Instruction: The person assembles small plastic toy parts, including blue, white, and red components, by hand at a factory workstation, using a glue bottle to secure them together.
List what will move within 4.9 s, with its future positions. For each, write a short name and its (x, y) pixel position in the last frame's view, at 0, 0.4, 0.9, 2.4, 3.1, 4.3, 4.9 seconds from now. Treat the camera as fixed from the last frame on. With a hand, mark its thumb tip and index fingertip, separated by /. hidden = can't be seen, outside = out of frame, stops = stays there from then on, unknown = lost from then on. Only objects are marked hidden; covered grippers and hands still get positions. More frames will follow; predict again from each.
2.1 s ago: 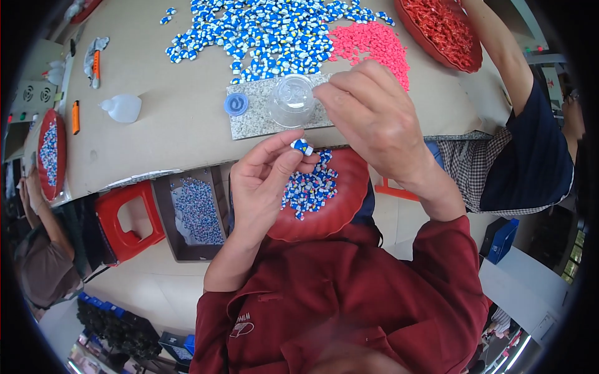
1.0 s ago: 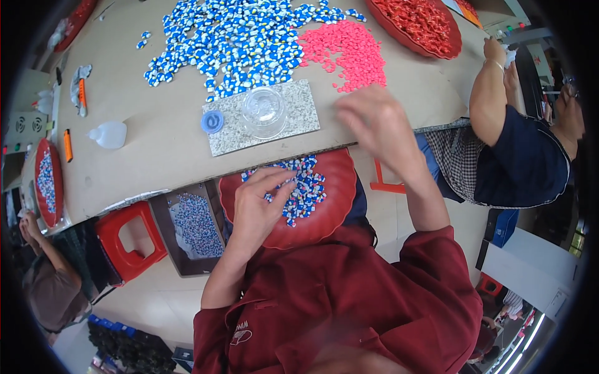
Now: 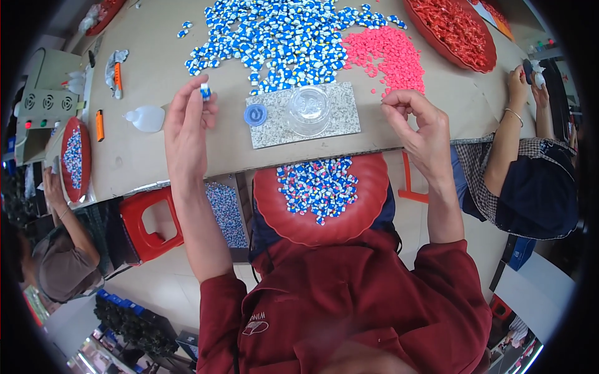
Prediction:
blue and white toy piece: (205, 92) (298, 170) hidden (327, 165) hidden hidden hidden
small pink plastic part: hidden (351, 150) (339, 156) hidden hidden hidden hidden
small pink plastic part: (373, 91) (373, 91) (373, 91) (373, 91) (373, 91) (338, 154) (334, 130)
left hand: (200, 91)/(204, 82) (297, 172)/(299, 156) (331, 166)/(332, 153) (318, 169)/(322, 147) (318, 197)/(319, 183) (333, 165)/(335, 150) (323, 169)/(323, 144)
right hand: (387, 110)/(387, 104) (361, 148)/(353, 139) (349, 162)/(347, 151) (340, 162)/(340, 154) (383, 97)/(381, 90) (342, 155)/(338, 151) (348, 136)/(342, 128)

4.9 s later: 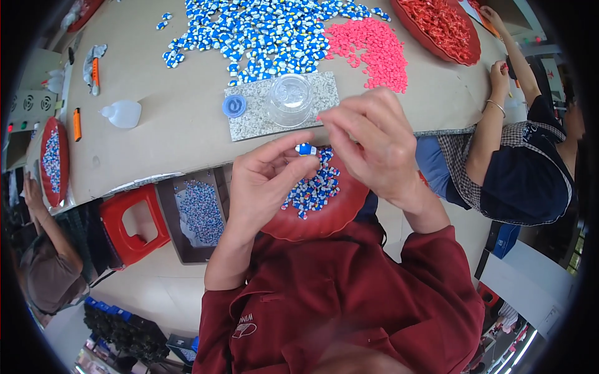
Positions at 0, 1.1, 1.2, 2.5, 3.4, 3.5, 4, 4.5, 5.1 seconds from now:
blue and white toy piece: (305, 150) (301, 162) (301, 162) hidden hidden hidden hidden hidden hidden
small pink plastic part: (319, 117) (315, 158) (313, 159) hidden hidden hidden hidden hidden hidden
small pink plastic part: hidden hidden hidden hidden (334, 142) (324, 150) (318, 149) (321, 144) (325, 137)
left hand: (306, 159)/(306, 134) (308, 176)/(303, 147) (308, 176)/(303, 147) (242, 123)/(241, 112) (268, 161)/(271, 144) (302, 164)/(301, 149) (314, 158)/(315, 146) (294, 156)/(297, 135) (282, 167)/(294, 143)
right hand: (332, 125)/(327, 116) (327, 158)/(319, 150) (326, 159)/(319, 151) (371, 87)/(372, 83) (342, 142)/(343, 135) (333, 151)/(335, 144) (329, 151)/(325, 143) (323, 104)/(318, 94) (338, 141)/(331, 133)

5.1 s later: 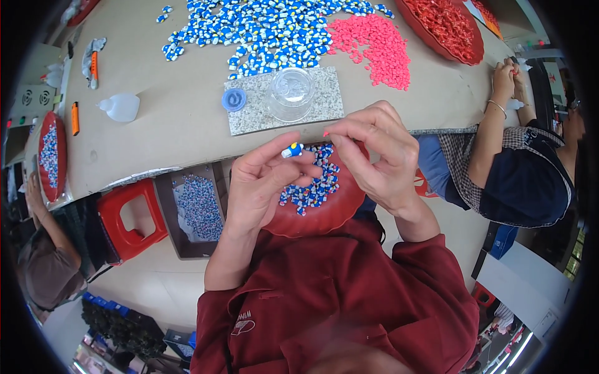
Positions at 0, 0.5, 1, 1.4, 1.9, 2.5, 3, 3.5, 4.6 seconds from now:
blue and white toy piece: (292, 151) (297, 158) (300, 155) (301, 164) hidden hidden hidden hidden hidden
blue and white toy piece: hidden hidden hidden hidden hidden hidden (175, 108) (277, 170) (298, 155)
small pink plastic part: (326, 134) (308, 155) hidden hidden hidden hidden hidden hidden hidden
bunch of blue and white toy pieces: (191, 36) (191, 36) (191, 36) (191, 36) (191, 36) (202, 82) stops
left hand: (282, 164)/(294, 139) (297, 169)/(298, 140) (303, 166)/(298, 140) (305, 174)/(302, 153) (210, 83)/(209, 76) (207, 94)/(201, 66) (178, 110)/(172, 102) (265, 166)/(270, 153) (293, 161)/(296, 136)
right hand: (339, 138)/(332, 129) (322, 160)/(317, 152) (320, 167)/(311, 150) (366, 114)/(364, 104) (372, 90)/(372, 86) (369, 95)/(369, 91) (383, 92)/(384, 87) (369, 91)/(369, 87) (325, 99)/(321, 89)

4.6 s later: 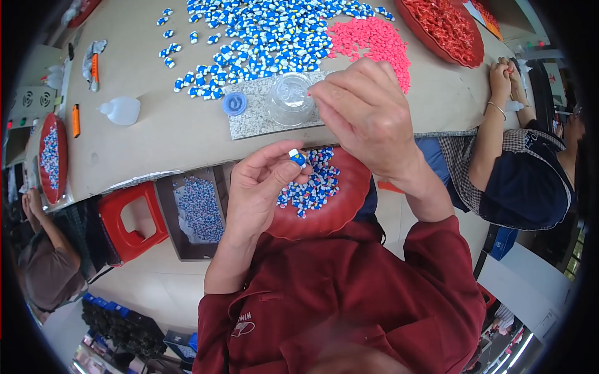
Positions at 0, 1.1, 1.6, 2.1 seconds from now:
left hand: (293, 165)/(296, 139) (306, 171)/(293, 156) (304, 174)/(296, 160) (216, 124)/(214, 113)
right hand: (324, 102)/(321, 93) (316, 164)/(316, 160) (331, 162)/(325, 151) (363, 66)/(364, 61)

